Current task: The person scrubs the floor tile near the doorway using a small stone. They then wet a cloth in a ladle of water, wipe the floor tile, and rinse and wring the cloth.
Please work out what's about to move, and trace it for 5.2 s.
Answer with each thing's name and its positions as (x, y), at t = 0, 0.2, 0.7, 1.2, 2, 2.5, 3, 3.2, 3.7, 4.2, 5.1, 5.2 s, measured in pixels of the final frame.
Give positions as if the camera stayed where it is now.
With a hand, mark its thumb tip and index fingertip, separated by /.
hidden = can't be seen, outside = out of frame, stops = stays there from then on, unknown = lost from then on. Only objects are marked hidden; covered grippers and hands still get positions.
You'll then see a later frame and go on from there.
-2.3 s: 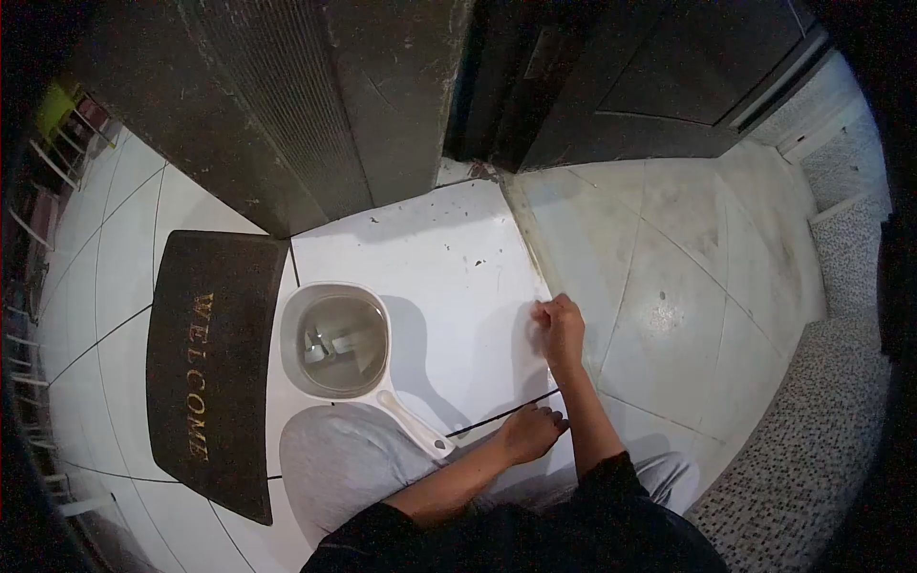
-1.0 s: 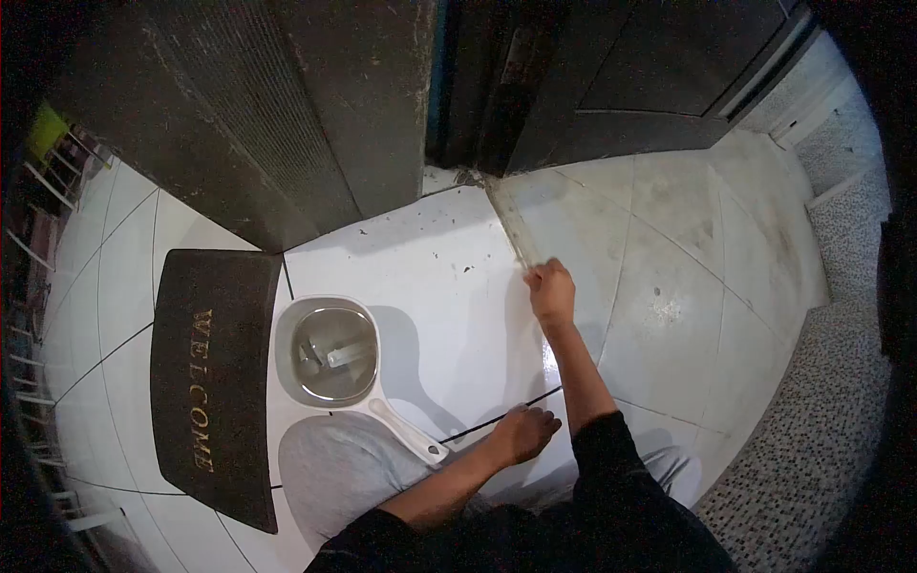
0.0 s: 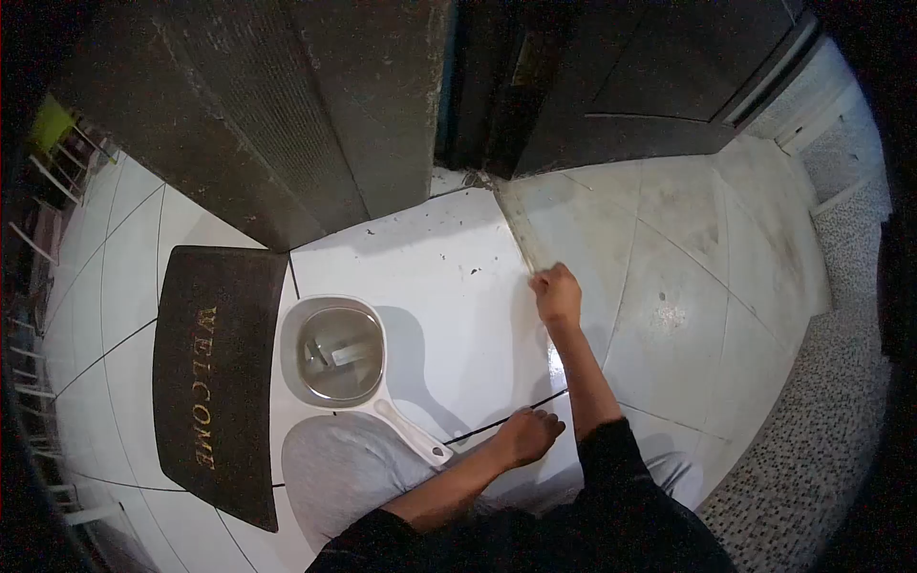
small whitish scrubbing stone: (540, 276) (537, 276) (535, 271) (533, 268) (539, 289) (541, 288) (548, 297) (538, 268) (535, 259) (524, 250) (524, 253) (515, 231)
right hand: (536, 283)/(538, 283) (533, 282)/(538, 283) (534, 274)/(536, 274) (530, 274)/(535, 275) (534, 292)/(540, 292) (535, 292)/(537, 289) (541, 296)/(545, 296) (539, 268)/(541, 268) (532, 264)/(536, 266) (524, 255)/(527, 257) (521, 258)/(526, 258) (516, 234)/(519, 235)

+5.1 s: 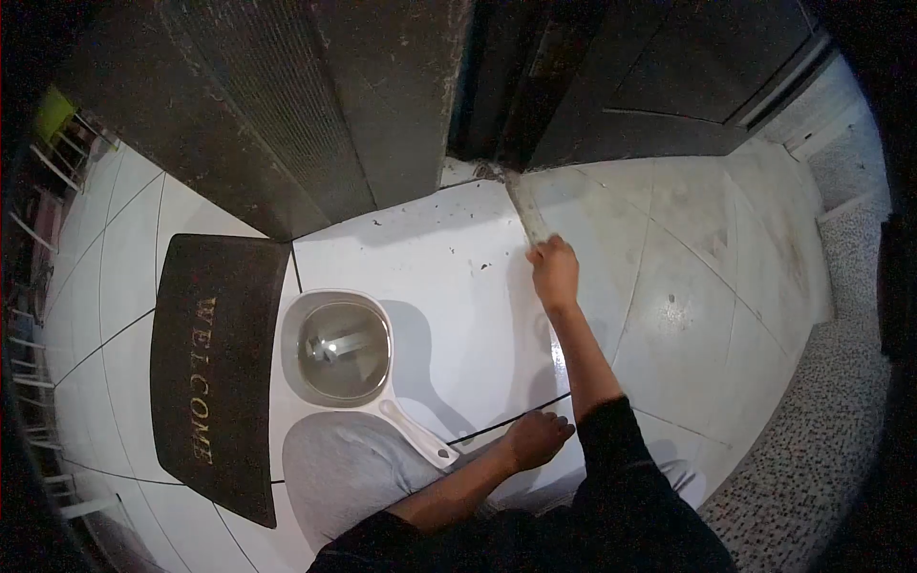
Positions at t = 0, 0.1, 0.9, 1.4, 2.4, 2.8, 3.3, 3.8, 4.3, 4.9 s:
small whitish scrubbing stone: (536, 249) (527, 226) (528, 292) (510, 279) (426, 279) (326, 366) (428, 283) (497, 234) (487, 250) (470, 285)
right hand: (533, 254)/(538, 254) (528, 229)/(531, 230) (526, 297)/(526, 297) (508, 284)/(510, 286) (425, 288)/(425, 283) (331, 369)/(325, 365) (430, 293)/(431, 281) (496, 239)/(499, 240) (490, 253)/(490, 258) (472, 291)/(475, 292)

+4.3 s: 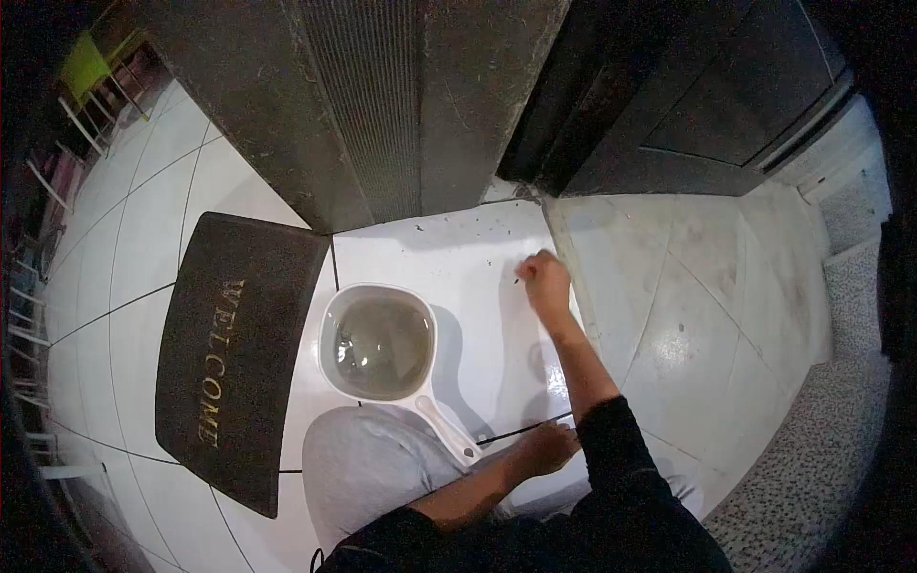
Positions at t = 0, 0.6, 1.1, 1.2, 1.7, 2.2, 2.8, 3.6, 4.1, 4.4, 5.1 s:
small whitish scrubbing stone: (523, 266) (505, 297) (492, 279) (487, 251) (492, 266) (365, 353) (371, 334) (383, 329) (421, 288) (432, 284) (378, 353)
left hand: (567, 451)/(564, 449) (570, 452)/(572, 445) (575, 445)/(582, 437) (575, 447)/(584, 438) (576, 449)/(582, 441) (581, 457)/(589, 438) (591, 458)/(602, 436) (585, 461)/(596, 439) (585, 456)/(600, 436) (584, 455)/(591, 438) (578, 452)/(595, 440)
right hand: (525, 269)/(525, 274) (505, 303)/(509, 305) (492, 283)/(493, 282) (488, 254)/(489, 254) (491, 258)/(495, 258) (371, 352)/(370, 349) (374, 334)/(373, 328) (388, 336)/(384, 328) (426, 295)/(430, 288) (431, 292)/(438, 282) (381, 360)/(379, 345)

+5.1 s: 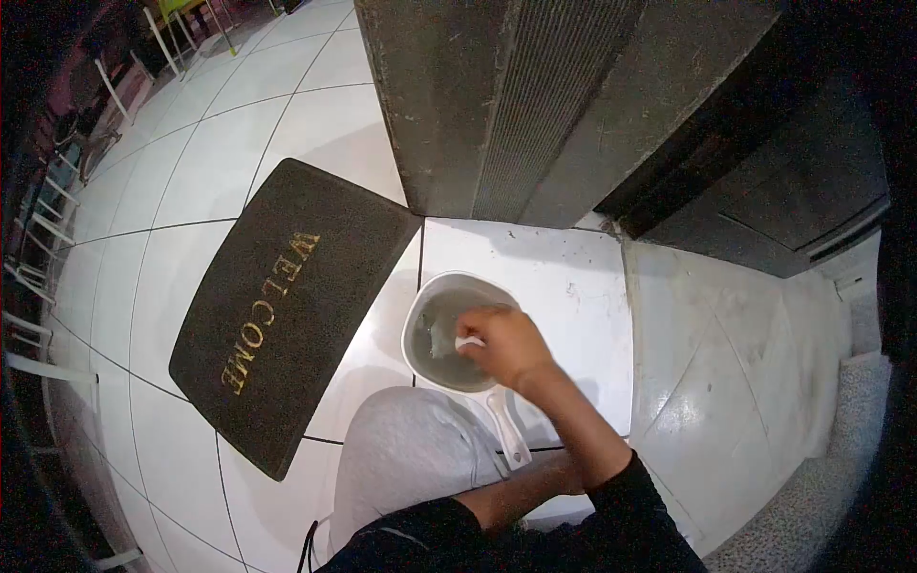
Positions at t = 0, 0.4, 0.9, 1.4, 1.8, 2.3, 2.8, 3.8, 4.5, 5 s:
small whitish scrubbing stone: (467, 342) (451, 349) (596, 340) (617, 304) (625, 257) (629, 275) (631, 292) (632, 300) (635, 311) (635, 307)
left hand: (603, 478)/(620, 470) (598, 482)/(611, 472) (601, 475)/(598, 474) (593, 481)/(594, 476) (592, 479)/(595, 475) (591, 477)/(593, 473) (597, 476)/(597, 471) (596, 470)/(597, 465) stops
right hand: (469, 350)/(471, 335) (469, 347)/(465, 336) (596, 343)/(601, 339) (617, 308)/(616, 311) (623, 264)/(624, 266) (625, 276)/(630, 281) (631, 293)/(632, 297) (633, 301)/(634, 303) (637, 312)/(638, 315) (634, 308)/(637, 314)

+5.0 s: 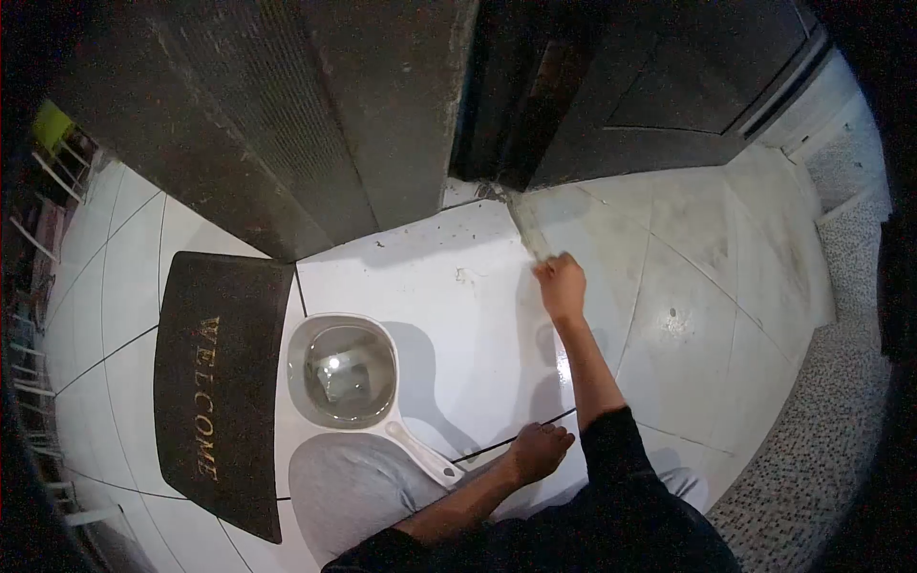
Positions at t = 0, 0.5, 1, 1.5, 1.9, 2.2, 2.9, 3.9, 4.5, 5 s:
small whitish scrubbing stone: (542, 265) (544, 272) (545, 272) (546, 271) (538, 257) (556, 308) (535, 248) (531, 280) stops
right hand: (540, 268)/(546, 273) (543, 275)/(547, 277) (542, 273)/(548, 272) (545, 277)/(549, 278) (537, 261)/(543, 264) (554, 312)/(558, 314) (529, 246)/(537, 251) (531, 282)/(537, 286) (525, 284)/(528, 287) (529, 280)/(535, 284)

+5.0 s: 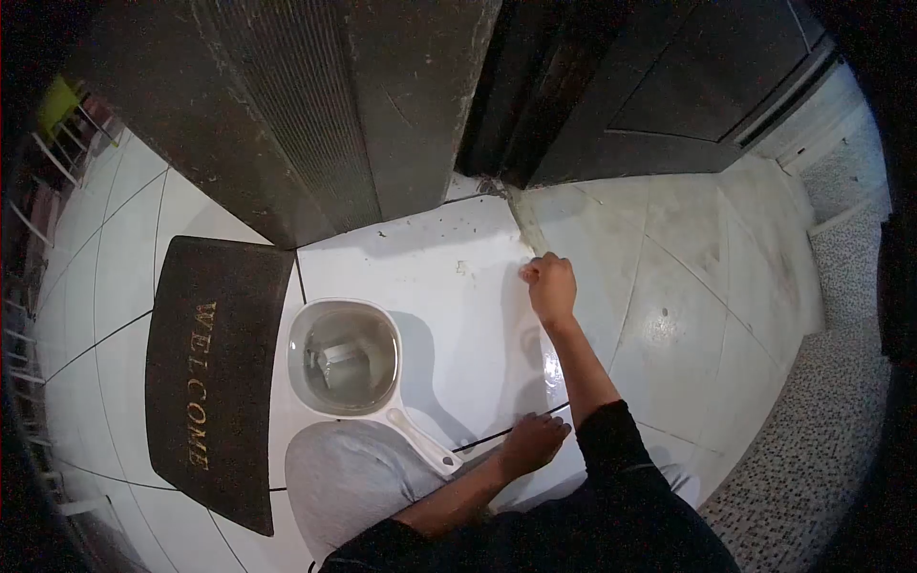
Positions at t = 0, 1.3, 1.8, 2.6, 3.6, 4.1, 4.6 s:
small whitish scrubbing stone: (527, 268) (525, 332) (505, 328) (457, 243) (484, 208) (491, 202) (498, 198)
left hand: (560, 439)/(555, 436) (559, 437)/(558, 434) (560, 436)/(560, 428) (556, 442)/(562, 425) (550, 406)/(541, 381) (546, 400)/(537, 372) (547, 399)/(540, 374)
right hand: (528, 274)/(534, 278) (526, 337)/(528, 336) (506, 332)/(511, 334) (460, 249)/(461, 254) (481, 210)/(485, 212) (498, 203)/(496, 207) (496, 200)/(497, 203)

